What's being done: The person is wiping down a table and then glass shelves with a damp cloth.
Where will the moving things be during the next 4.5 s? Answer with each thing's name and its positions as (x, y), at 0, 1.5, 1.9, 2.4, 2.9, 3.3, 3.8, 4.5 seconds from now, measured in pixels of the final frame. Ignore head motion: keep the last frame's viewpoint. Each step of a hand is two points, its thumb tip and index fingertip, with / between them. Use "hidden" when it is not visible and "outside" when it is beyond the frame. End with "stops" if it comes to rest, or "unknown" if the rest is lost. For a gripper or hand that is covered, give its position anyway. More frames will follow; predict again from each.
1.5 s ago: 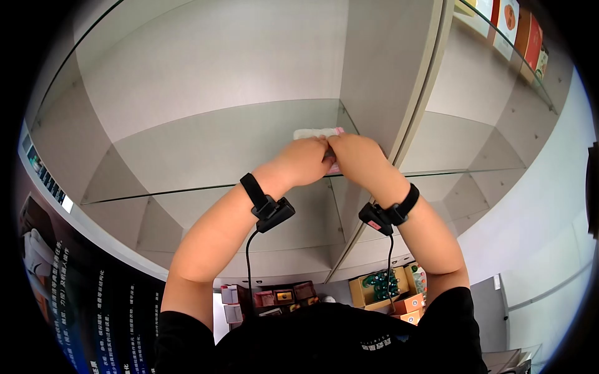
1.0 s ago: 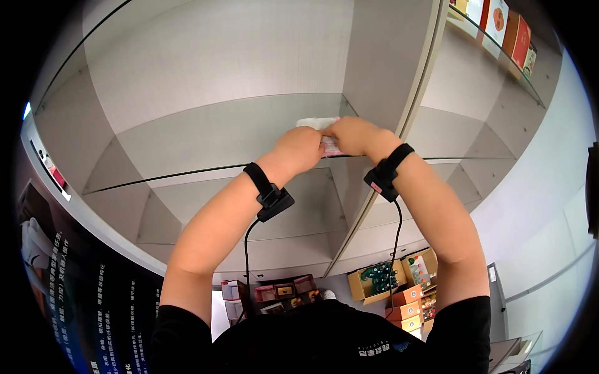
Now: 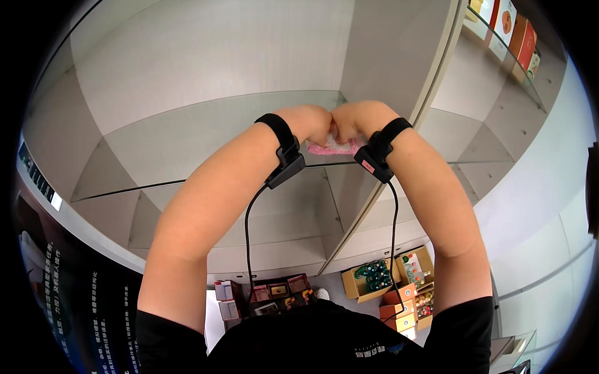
white cloth with pink trim: (333, 143) (318, 96) (321, 97) (337, 127) (344, 139) (328, 108) (320, 95) (334, 120)
left hand: (322, 144)/(323, 132) (287, 115)/(284, 113) (247, 161)/(240, 146) (220, 178)/(207, 166) (220, 176)/(204, 168) (221, 177)/(202, 169) (221, 179)/(199, 170) (222, 177)/(196, 170)
right hand: (346, 139)/(340, 133) (330, 95)/(330, 94) (336, 95)/(335, 95) (357, 126)/(355, 127) (361, 136)/(355, 134) (345, 105)/(340, 105) (333, 90)/(332, 89) (354, 120)/(352, 119)

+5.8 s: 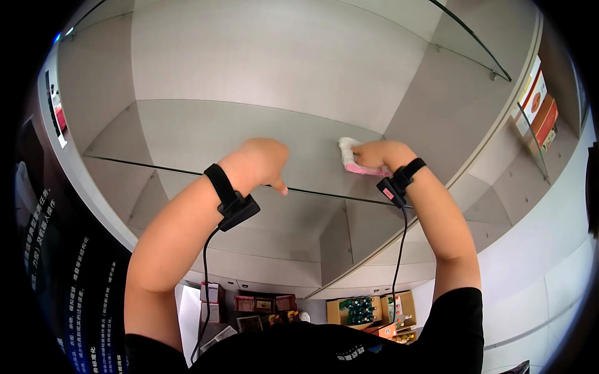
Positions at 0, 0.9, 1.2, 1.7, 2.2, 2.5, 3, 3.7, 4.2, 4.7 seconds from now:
white cloth with pink trim: (357, 159) (341, 131) (343, 134) (351, 164) (358, 193) (350, 170) (334, 129) (333, 130) (340, 147) (346, 170)
right hand: (359, 157)/(353, 154) (350, 128)/(352, 130) (351, 133)/(351, 133) (360, 165)/(358, 166) (367, 193)/(362, 188) (359, 171)/(354, 168) (351, 128)/(346, 129) (349, 130)/(346, 131) (356, 149)/(348, 147) (358, 177)/(346, 168)

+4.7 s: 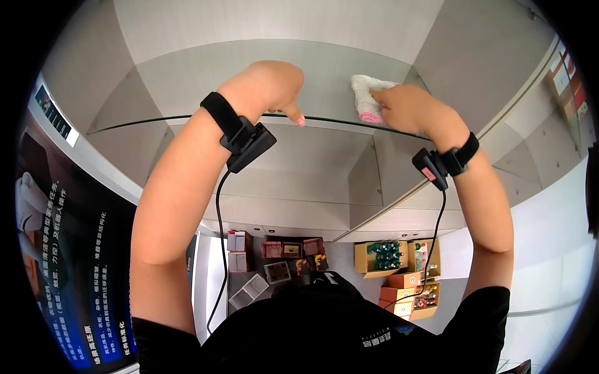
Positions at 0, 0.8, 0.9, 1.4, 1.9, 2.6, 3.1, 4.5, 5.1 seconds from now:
white cloth with pink trim: (374, 98) (319, 92) (319, 92) (314, 93) (319, 88) (318, 92) (336, 100) (339, 64) (333, 62)
left hand: (292, 121)/(275, 100) (292, 121)/(291, 100) (296, 118)/(296, 92) (288, 120)/(286, 90) (287, 117)/(287, 90) (289, 118)/(288, 85) (306, 125)/(312, 99) (319, 58)/(317, 55) (313, 63)/(315, 61)
right hand: (389, 106)/(374, 96) (320, 116)/(323, 112) (310, 116)/(309, 109) (313, 122)/(307, 117) (315, 122)/(313, 119) (315, 120)/(313, 110) (342, 115)/(338, 100) (351, 58)/(346, 59) (329, 64)/(326, 55)

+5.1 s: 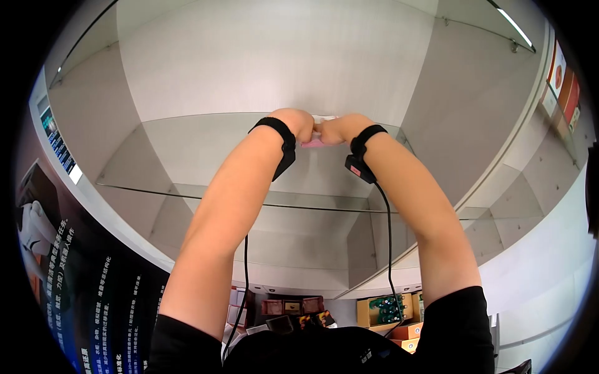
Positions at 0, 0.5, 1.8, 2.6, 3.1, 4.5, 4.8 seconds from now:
white cloth with pink trim: (319, 135) (328, 170) (325, 151) (328, 138) (325, 138) (240, 170) (217, 168)
left hand: (300, 139)/(302, 135) (309, 179)/(304, 173) (301, 147)/(305, 143) (307, 132)/(308, 129) (307, 134)/(308, 132) (220, 178)/(218, 175) (198, 174)/(199, 171)
right hand: (315, 138)/(313, 127) (333, 175)/(315, 160) (339, 145)/(334, 147) (339, 131)/(337, 132) (337, 135)/(334, 135) (244, 172)/(241, 161) (217, 169)/(218, 159)

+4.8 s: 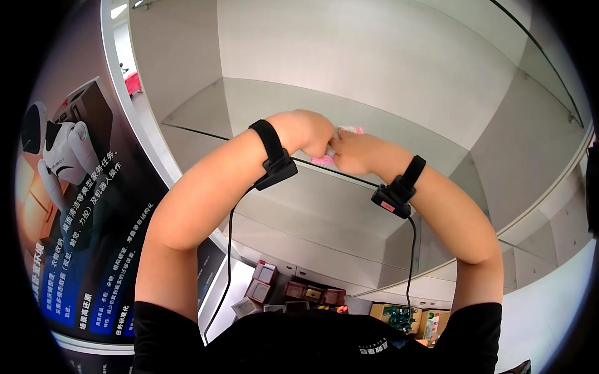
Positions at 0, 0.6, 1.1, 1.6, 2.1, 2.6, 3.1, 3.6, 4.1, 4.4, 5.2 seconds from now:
white cloth with pink trim: (335, 150) (360, 151) (366, 155) (376, 139) (378, 129) (381, 130) (386, 141) (379, 171) (380, 163) (379, 151) (379, 130)
left hand: (316, 149)/(314, 146) (335, 158)/(331, 159) (351, 152)/(352, 149) (357, 129)/(361, 127) (360, 115)/(363, 116) (367, 117)/(365, 117) (360, 140)/(361, 140) (364, 172)/(358, 169) (363, 159)/(367, 160) (363, 140)/(364, 137) (362, 118)/(363, 119)
right hand: (339, 150)/(333, 140) (354, 162)/(348, 154) (371, 156)/(366, 155) (376, 135)/(374, 137) (366, 121)/(375, 120) (364, 124)/(377, 124) (365, 145)/(370, 135) (379, 177)/(373, 176) (380, 165)/(375, 167) (377, 145)/(374, 143) (366, 125)/(374, 123)

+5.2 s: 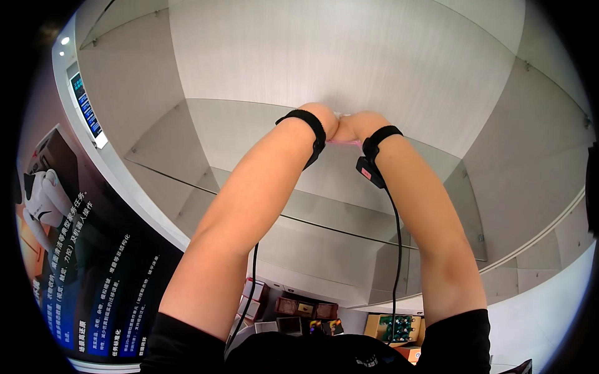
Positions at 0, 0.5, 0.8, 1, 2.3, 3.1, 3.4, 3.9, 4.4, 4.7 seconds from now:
white cloth with pink trim: (343, 139) (341, 121) (344, 139) (348, 157) (265, 164) (225, 170) (246, 169) (253, 172) (230, 166) (193, 156)
left hand: (320, 129)/(324, 128) (329, 132)/(326, 129) (323, 153)/(324, 151) (314, 173)/(317, 171) (230, 177)/(243, 174) (211, 181)/(213, 175) (233, 187)/(238, 176) (242, 188)/(240, 183) (209, 185)/(212, 188) (174, 171)/(177, 171)
right hand: (326, 137)/(338, 131) (330, 141)/(338, 129) (336, 159)/(343, 148) (331, 172)/(338, 161) (249, 181)/(258, 178) (223, 175)/(236, 171) (239, 187)/(247, 179) (252, 192)/(257, 176) (224, 182)/(231, 162) (185, 171)/(194, 152)

